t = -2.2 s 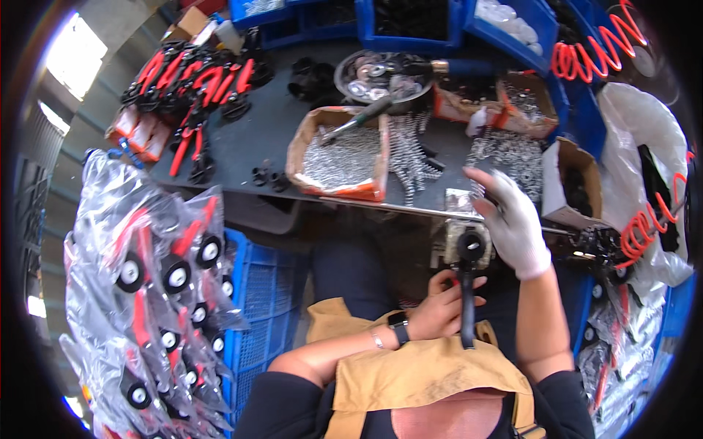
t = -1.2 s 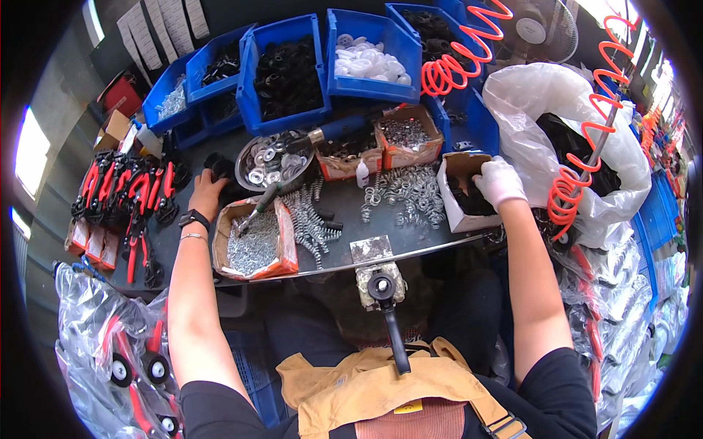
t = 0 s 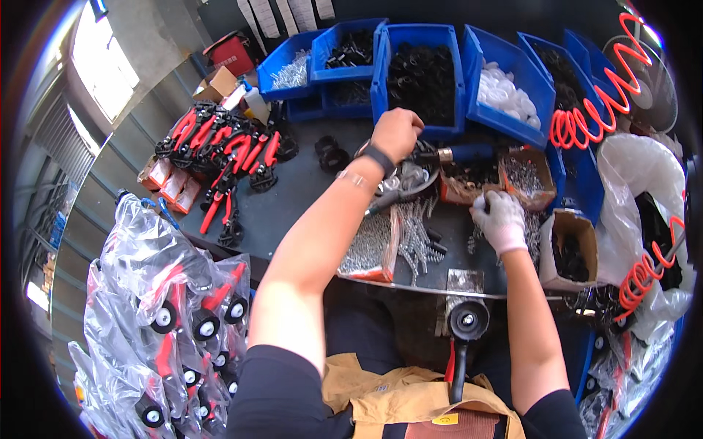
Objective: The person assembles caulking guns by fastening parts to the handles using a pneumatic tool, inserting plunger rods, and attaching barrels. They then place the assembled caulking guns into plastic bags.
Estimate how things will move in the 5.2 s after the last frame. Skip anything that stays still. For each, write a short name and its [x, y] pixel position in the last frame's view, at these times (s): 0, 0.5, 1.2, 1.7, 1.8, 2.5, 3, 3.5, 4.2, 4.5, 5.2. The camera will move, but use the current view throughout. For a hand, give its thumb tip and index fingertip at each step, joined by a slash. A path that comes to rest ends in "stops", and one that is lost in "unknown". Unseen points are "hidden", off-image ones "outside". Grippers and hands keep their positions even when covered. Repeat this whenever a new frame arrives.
small white glue bottle: [487, 205] [511, 254] [497, 315] [491, 324] [491, 323] [492, 327] [488, 333] [483, 337] [480, 195] [477, 200] hidden
small black threaded bushing: hidden [404, 83] [467, 318] [468, 322] [467, 322] [465, 329] [461, 332] [465, 334] [443, 301] hidden hidden
blue-handled pneumatic ratchet: [447, 155] [447, 155] [447, 155] [447, 155] [447, 155] [447, 155] [447, 155] [447, 155] [447, 155] [447, 155] [470, 206]
left hand: [420, 128]/[420, 126] [422, 94]/[417, 90] [467, 344]/[465, 306] [467, 349]/[463, 309] [465, 349]/[463, 310] [463, 350]/[464, 315] [454, 328]/[456, 327] [457, 327]/[457, 328] [454, 320]/[448, 288] [467, 327]/[478, 302] [482, 314]/[479, 302]
right hand: [475, 210]/[487, 201] [500, 266]/[510, 251] [506, 312]/[508, 303] [508, 322]/[502, 319] [508, 325]/[503, 320] [507, 330]/[505, 327] [507, 333]/[503, 333] [500, 339]/[496, 338] [473, 203]/[483, 193] [472, 208]/[489, 195] [484, 209]/[474, 184]

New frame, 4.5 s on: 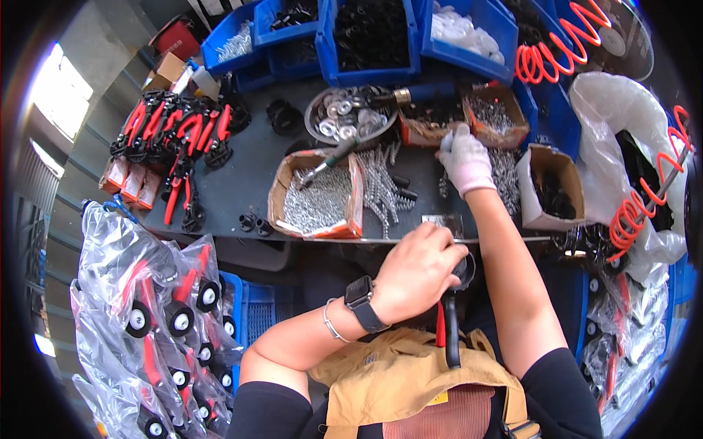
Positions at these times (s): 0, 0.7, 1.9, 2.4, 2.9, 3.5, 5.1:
blue-handled pneumatic ratchet: [404, 97] [437, 146] [498, 284] [499, 285] [512, 272] [493, 294] [421, 97]
left hand: [454, 282]/[463, 253] [469, 265]/[464, 252] [485, 282]/[453, 246] [486, 283]/[449, 254] [476, 298]/[458, 248] [481, 284]/[450, 255] [306, 34]/[310, 29]
right hand: [443, 153]/[460, 137] [456, 150]/[442, 124] [500, 301]/[516, 269] [507, 306]/[518, 278] [524, 293]/[521, 269] [490, 312]/[504, 287] [449, 112]/[442, 91]

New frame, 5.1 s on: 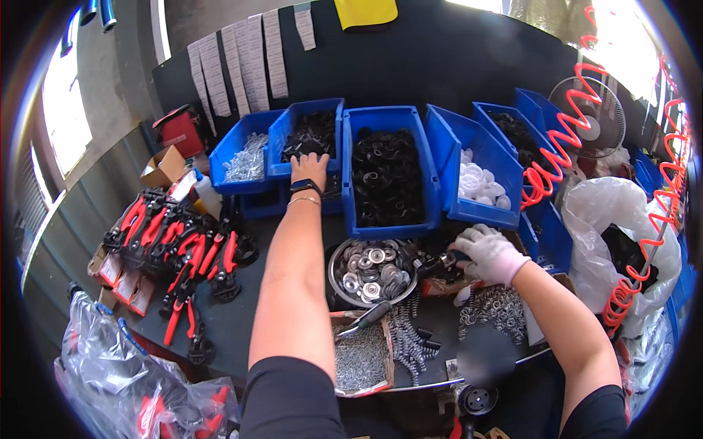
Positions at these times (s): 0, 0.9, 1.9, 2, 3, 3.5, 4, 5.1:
handful of short black tubes: hidden hidden [370, 189] [409, 207] [430, 310] stops
small steel hex nut: hidden hidden hidden hidden [509, 390] hidden hidden [484, 404]
left hand: [319, 164]/[323, 158] [303, 151]/[307, 148] [377, 177]/[377, 163] [412, 206]/[413, 190] [299, 132]/[294, 132] [302, 126]/[306, 138] [303, 143]/[317, 143] [303, 143]/[309, 138]
right hand: [464, 258]/[458, 239] [493, 268]/[492, 263] [440, 415]/[437, 410] [423, 404]/[421, 400] [511, 393]/[514, 382] [434, 410]/[430, 410] [470, 405]/[473, 404] [494, 419]/[491, 407]

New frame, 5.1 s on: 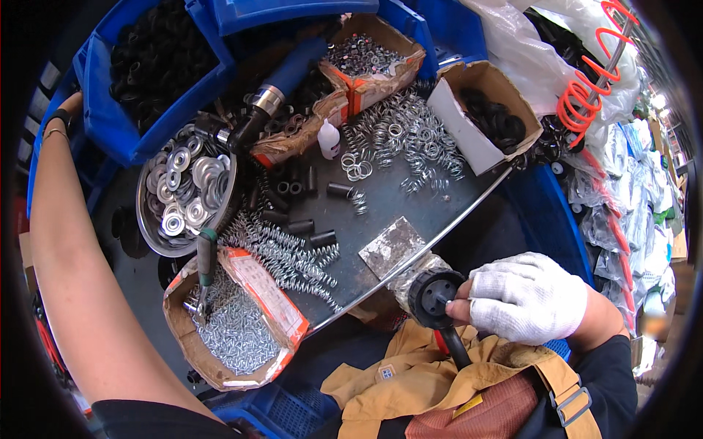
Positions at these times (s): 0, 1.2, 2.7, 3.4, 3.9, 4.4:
small steel hex nut: [449, 304] [455, 297] [443, 299] [443, 299] [434, 304] hidden
white plastic plunger disc: hidden hidden outside hidden hidden [434, 307]
large steel washer: hidden hidden hidden hidden [141, 216] [430, 307]
left hand: [93, 100]/[97, 89] [61, 100]/[57, 104] outside [123, 90]/[137, 89] [143, 221]/[141, 213] [444, 312]/[425, 284]
right hand: [478, 326]/[465, 312] [462, 318]/[466, 299] [477, 261]/[456, 257] [469, 255]/[454, 246] [444, 287]/[439, 276] [455, 137]/[444, 152]

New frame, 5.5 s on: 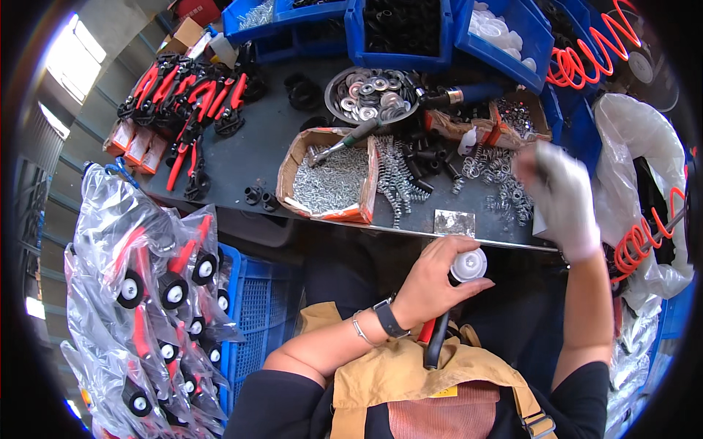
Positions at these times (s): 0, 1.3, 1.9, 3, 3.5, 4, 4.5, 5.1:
black caulking gun with red trigger and steel rod: [450, 302] [451, 294] [442, 322] [505, 279] [491, 234] [552, 250] [544, 238] [449, 274]
round black threaded barrel cap: [464, 272] [464, 269] hidden [503, 227] [484, 185] [558, 197] [549, 177] [429, 197]
white plastic plunger disc: [469, 264] [463, 263] [478, 276] outside outside hidden hidden hidden
left hand: [478, 285]/[476, 242] [472, 270]/[456, 218] [486, 293]/[487, 228] [484, 306]/[464, 279] [455, 255]/[443, 196] [470, 283]/[460, 227] [494, 270]/[475, 215] [442, 289]/[393, 247]
right hand: [526, 175]/[525, 160] [491, 281]/[467, 275] [531, 240]/[528, 230] [530, 342]/[501, 323] [528, 343]/[495, 331] [567, 343]/[518, 343] [556, 304]/[512, 288] [492, 308]/[472, 312]

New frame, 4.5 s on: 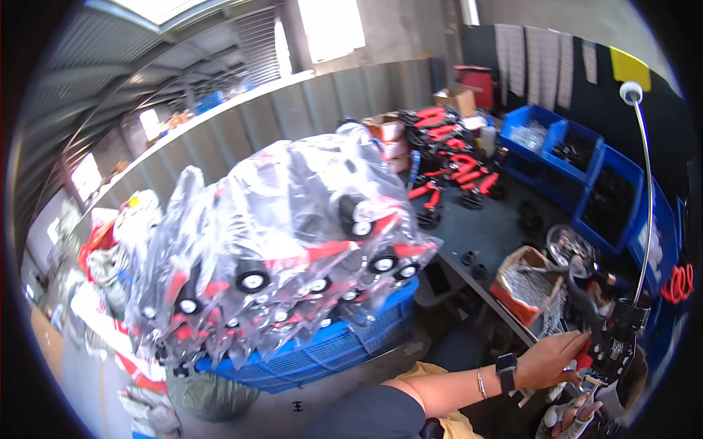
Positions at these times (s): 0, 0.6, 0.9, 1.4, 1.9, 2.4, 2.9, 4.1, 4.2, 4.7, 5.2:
black caulking gun with red trigger and steel rod: [615, 346] [584, 327] [557, 266] [542, 265] [548, 263] [541, 294] [558, 323] [548, 383] [556, 386] [586, 433] outside
round black threaded barrel cap: [628, 318] [587, 295] [553, 229] [540, 227] [549, 229] [543, 261] [567, 289] [547, 357] [557, 359] [598, 412] [552, 434]
white plastic plunger disc: [631, 92] [497, 43] [511, 98] [489, 85] [522, 95] [521, 106] [550, 55] [534, 158] [563, 168] [632, 253] [679, 286]
large steel washer: [633, 95] [499, 46] [513, 102] [491, 90] [523, 99] [521, 111] [550, 59] [535, 162] [563, 172] [631, 256] [676, 290]
left hand: [571, 380]/[583, 337] [553, 364]/[549, 323] [538, 306]/[531, 270] [534, 309]/[523, 272] [535, 314]/[519, 273] [528, 331]/[518, 290] [536, 356]/[532, 321] [531, 419]/[544, 407] [538, 424]/[548, 418] outside [542, 424]/[536, 433]
right hand: [600, 399]/[582, 384] [582, 368]/[564, 379] [550, 412]/[536, 409] [557, 410]/[533, 413] [540, 416]/[515, 417] [530, 416]/[513, 412] [566, 389]/[532, 389] unknown

